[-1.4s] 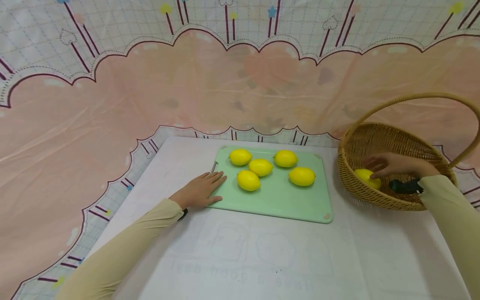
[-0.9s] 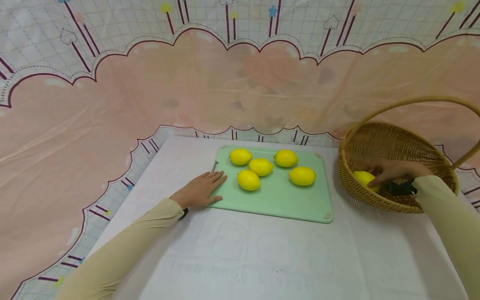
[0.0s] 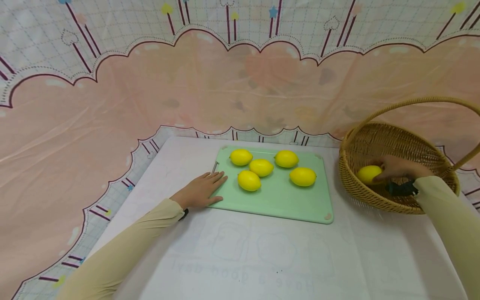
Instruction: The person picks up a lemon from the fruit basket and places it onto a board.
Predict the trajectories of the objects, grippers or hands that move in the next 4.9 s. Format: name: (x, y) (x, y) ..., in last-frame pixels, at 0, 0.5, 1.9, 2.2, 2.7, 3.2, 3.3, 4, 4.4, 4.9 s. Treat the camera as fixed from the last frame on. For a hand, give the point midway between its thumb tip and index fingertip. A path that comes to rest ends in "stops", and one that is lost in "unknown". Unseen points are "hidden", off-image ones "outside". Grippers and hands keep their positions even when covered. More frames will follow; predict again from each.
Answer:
yellow lemon: (370, 175) (370, 173) (376, 151) (367, 152) (333, 167) (309, 179) (307, 180) (289, 190) (281, 190) (278, 191)
right hand: (364, 173) (362, 171) (370, 151) (365, 153) (328, 168) (304, 180) (302, 180) (284, 190) (277, 189) (274, 191)

